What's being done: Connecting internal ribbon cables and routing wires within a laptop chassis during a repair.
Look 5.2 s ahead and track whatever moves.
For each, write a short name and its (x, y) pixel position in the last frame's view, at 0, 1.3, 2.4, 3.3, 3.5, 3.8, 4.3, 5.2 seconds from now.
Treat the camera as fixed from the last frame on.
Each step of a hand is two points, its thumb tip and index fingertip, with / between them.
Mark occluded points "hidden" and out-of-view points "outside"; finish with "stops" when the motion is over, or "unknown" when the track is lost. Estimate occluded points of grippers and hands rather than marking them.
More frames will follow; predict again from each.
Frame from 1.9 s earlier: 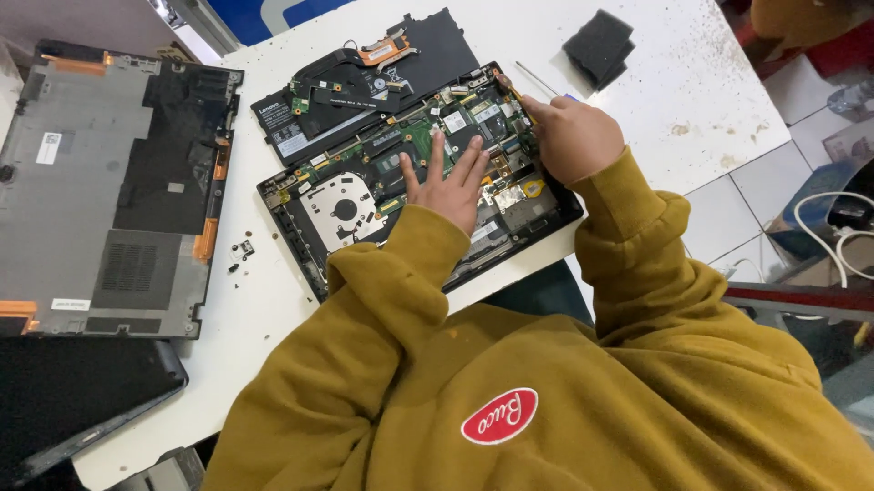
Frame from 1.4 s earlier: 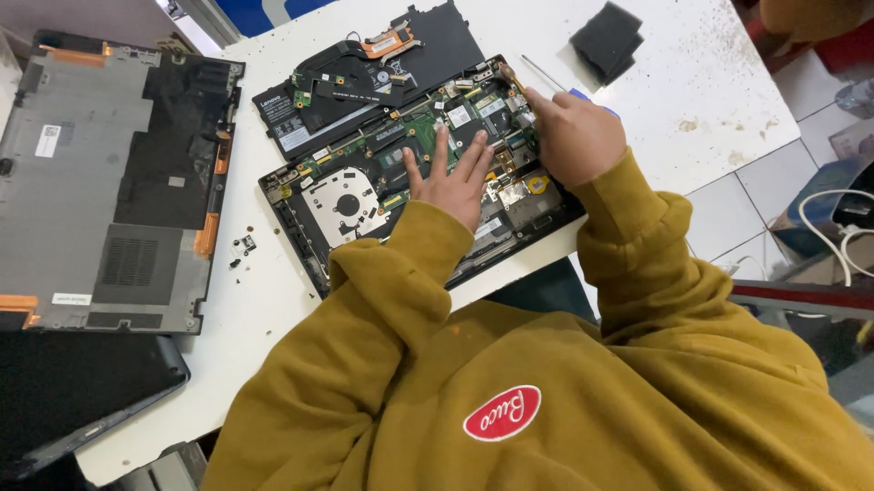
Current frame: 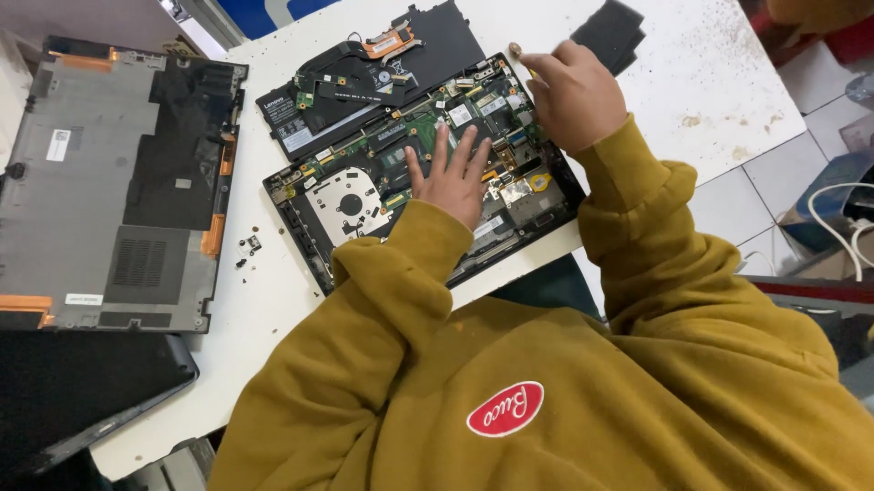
small yellowish toothbrush: (524, 63) outside (504, 31) stops
right hand: (531, 78)/(524, 57) (520, 48)/(510, 39) (461, 86)/(457, 77) (469, 75)/(461, 73) (468, 77)/(460, 80) (473, 78)/(464, 85) (470, 82)/(465, 84) (465, 88)/(464, 88)

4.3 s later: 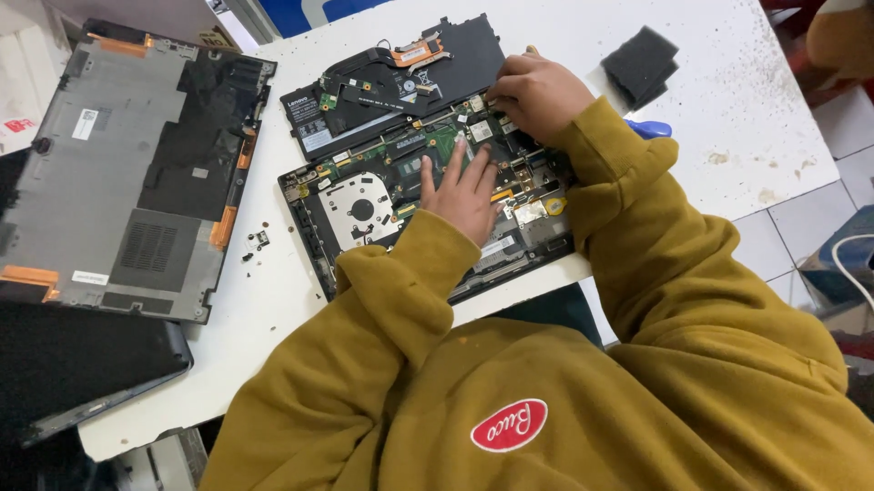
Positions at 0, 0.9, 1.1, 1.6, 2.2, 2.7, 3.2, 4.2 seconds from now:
right hand: (494, 100)/(488, 101) (489, 105)/(487, 105) (492, 101)/(488, 104) (489, 98)/(487, 105) (492, 100)/(489, 109) (509, 97)/(491, 107) (511, 97)/(497, 109) (517, 116)/(490, 115)

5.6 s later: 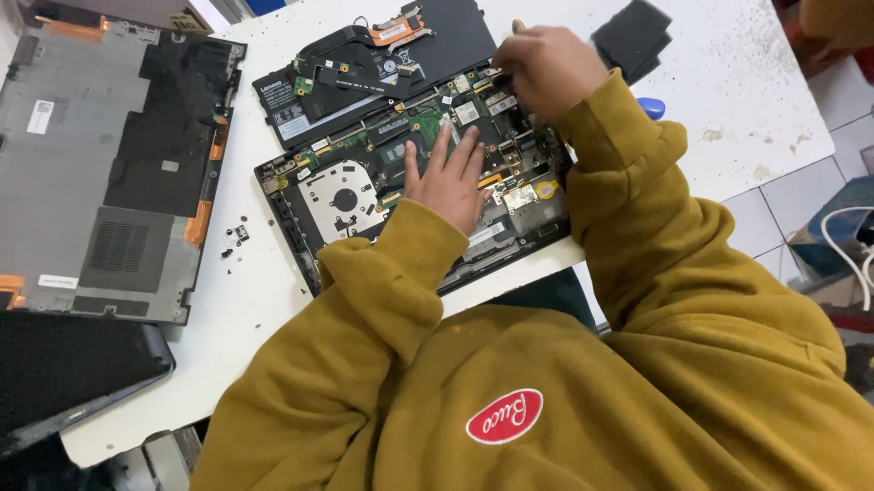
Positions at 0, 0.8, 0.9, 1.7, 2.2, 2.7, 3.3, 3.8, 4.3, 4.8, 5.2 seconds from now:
right hand: (523, 60)/(498, 67) (483, 86)/(504, 67) (482, 81)/(503, 68) (495, 76)/(481, 84) (516, 64)/(470, 62) (513, 72)/(472, 69) (508, 71)/(476, 70) (518, 61)/(482, 55) (509, 65)/(478, 64) (513, 67)/(477, 68) (511, 63)/(473, 69)

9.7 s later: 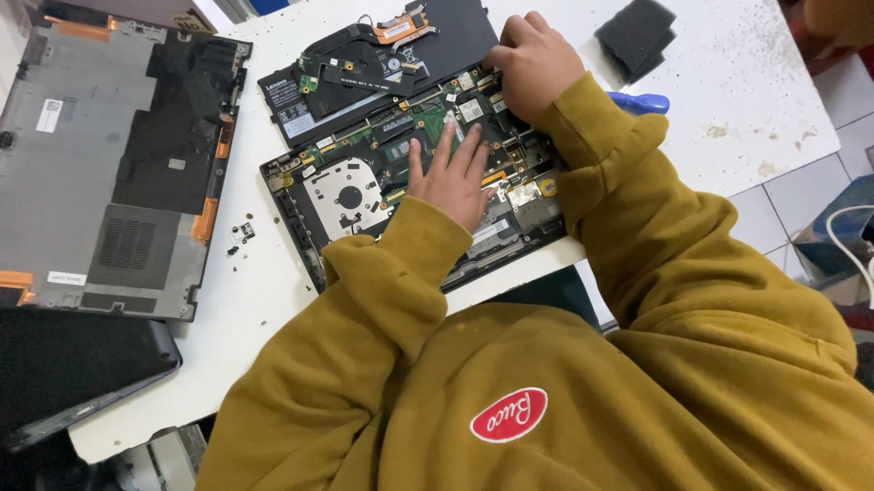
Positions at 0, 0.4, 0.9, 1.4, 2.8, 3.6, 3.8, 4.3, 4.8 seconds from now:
left hand: (495, 187)/(487, 142) (494, 187)/(485, 144) (494, 189)/(486, 144) (495, 187)/(485, 144) (492, 189)/(484, 145) (487, 183)/(478, 138) (487, 183)/(479, 143) (470, 158)/(467, 126) (445, 148)/(437, 115)
right hand: (513, 63)/(486, 65) (515, 63)/(486, 66) (514, 63)/(487, 64) (514, 61)/(488, 62) (514, 67)/(477, 74) (522, 73)/(486, 84) (510, 79)/(487, 88) (499, 93)/(478, 100) (489, 92)/(463, 97)

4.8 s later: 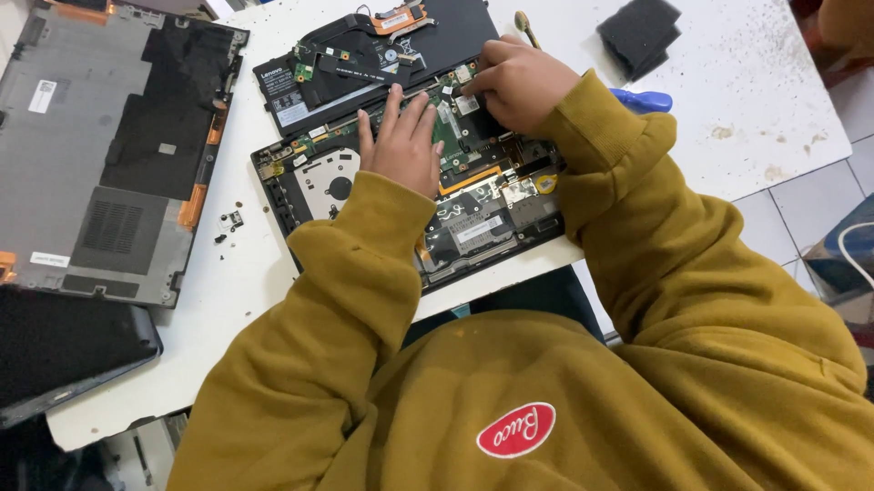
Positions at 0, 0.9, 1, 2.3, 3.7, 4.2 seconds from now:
left hand: (440, 142)/(434, 109) (407, 138)/(407, 94) (408, 138)/(407, 94) (409, 139)/(409, 97) (281, 101)/(281, 69) (270, 118)/(273, 97)
right hand: (488, 87)/(461, 92) (477, 95)/(456, 102) (474, 96)/(456, 102) (485, 93)/(456, 105) (521, 36)/(499, 43) (561, 10)/(553, 30)

